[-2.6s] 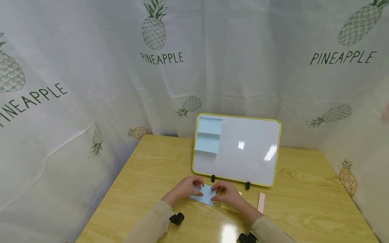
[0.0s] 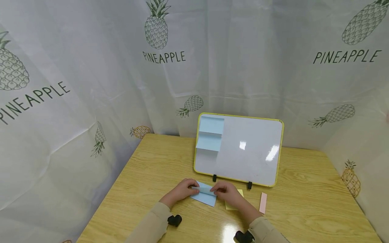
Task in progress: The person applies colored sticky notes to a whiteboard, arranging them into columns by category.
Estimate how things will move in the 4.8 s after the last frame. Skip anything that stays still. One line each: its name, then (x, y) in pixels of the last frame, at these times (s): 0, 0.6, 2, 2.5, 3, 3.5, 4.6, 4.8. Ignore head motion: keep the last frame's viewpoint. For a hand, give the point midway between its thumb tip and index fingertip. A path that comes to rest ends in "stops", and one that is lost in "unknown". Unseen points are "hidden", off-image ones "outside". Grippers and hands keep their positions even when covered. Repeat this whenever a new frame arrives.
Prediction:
light blue sticky note: (205, 189) (204, 187) (208, 181) (208, 180) (209, 179) (210, 178) (214, 173) (215, 171)
right hand: (214, 194) (215, 192) (218, 185) (216, 182) (216, 179) (217, 176) (222, 172) (224, 171)

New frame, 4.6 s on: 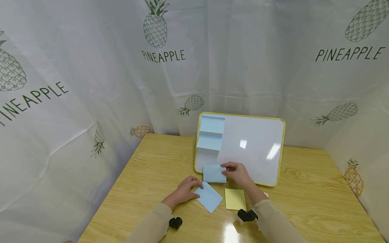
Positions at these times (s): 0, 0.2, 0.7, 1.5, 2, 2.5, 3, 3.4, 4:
light blue sticky note: (215, 173) (216, 171) (217, 172) (212, 168) (209, 164) (208, 162) stops
left hand: (202, 196) (203, 196) (204, 190) (204, 166) (201, 163) (200, 158) stops

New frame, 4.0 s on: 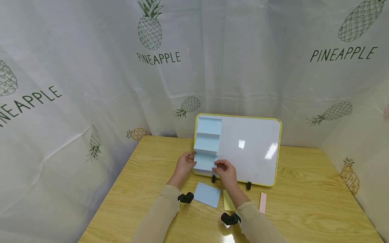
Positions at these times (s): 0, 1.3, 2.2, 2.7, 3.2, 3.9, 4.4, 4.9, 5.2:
left hand: (196, 159) (197, 159) (204, 160) (210, 160) (216, 162) (225, 173) (227, 190) (230, 203) (229, 204)
right hand: (215, 168) (217, 164) (224, 177) (230, 185) (236, 190) (239, 196) (238, 205) (237, 211) (236, 211)

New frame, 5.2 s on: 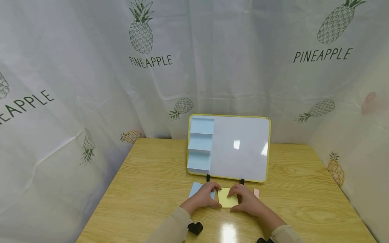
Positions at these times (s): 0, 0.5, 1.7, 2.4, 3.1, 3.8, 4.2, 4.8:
yellow sticky note: (228, 198) (228, 197) (228, 193) (228, 188) (228, 185) stops
right hand: (230, 207) (231, 206) (234, 197) (235, 189) (235, 184) (235, 189) (235, 187) (235, 185)

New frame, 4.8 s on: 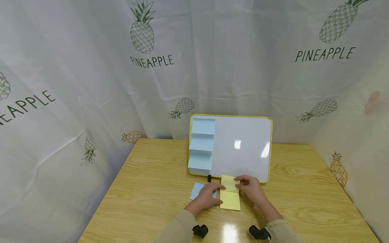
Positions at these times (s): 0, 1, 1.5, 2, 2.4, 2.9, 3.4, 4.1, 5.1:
yellow sticky note: (230, 184) (230, 181) (233, 176) (233, 171) (235, 163) (232, 146) (233, 136) (229, 128) (228, 128)
left hand: (226, 199) (227, 197) (226, 198) (228, 187) (231, 172) (227, 148) (220, 129) (222, 127) (222, 124)
right hand: (237, 186) (237, 181) (240, 178) (242, 172) (245, 165) (244, 152) (242, 140) (236, 133) (235, 133)

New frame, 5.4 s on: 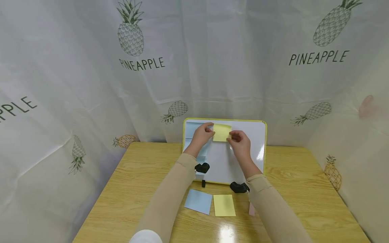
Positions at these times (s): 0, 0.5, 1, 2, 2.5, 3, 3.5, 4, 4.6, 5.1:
left hand: (216, 128) (217, 127) (222, 131) (232, 134) (238, 145) (234, 163) (226, 185) (221, 206) (219, 214) (219, 215)
right hand: (230, 137) (234, 141) (237, 155) (242, 181) (241, 188) (241, 192) (235, 201) (229, 217) (227, 218) (228, 213)

